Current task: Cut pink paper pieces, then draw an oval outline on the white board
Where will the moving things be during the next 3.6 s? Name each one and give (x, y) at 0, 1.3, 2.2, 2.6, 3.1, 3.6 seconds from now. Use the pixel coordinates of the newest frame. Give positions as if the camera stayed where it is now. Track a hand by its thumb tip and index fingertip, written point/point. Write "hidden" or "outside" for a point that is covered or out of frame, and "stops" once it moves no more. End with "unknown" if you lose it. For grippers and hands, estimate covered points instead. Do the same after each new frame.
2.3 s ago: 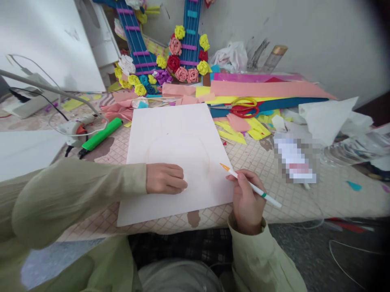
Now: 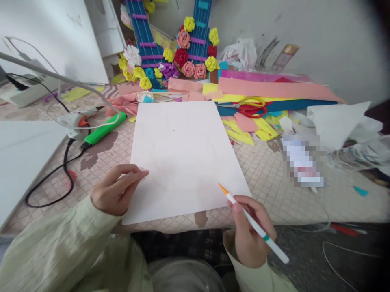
white marker with orange tip and green band: (253, 223) (253, 200) (251, 198) stops
left hand: (139, 180)/(150, 175) (145, 148)/(154, 151) (149, 161)/(156, 161) (147, 159)/(156, 160) (150, 147)/(157, 151) (149, 145)/(157, 150)
right hand: (237, 204)/(236, 201) (238, 183)/(238, 184) (236, 183)/(237, 183) stops

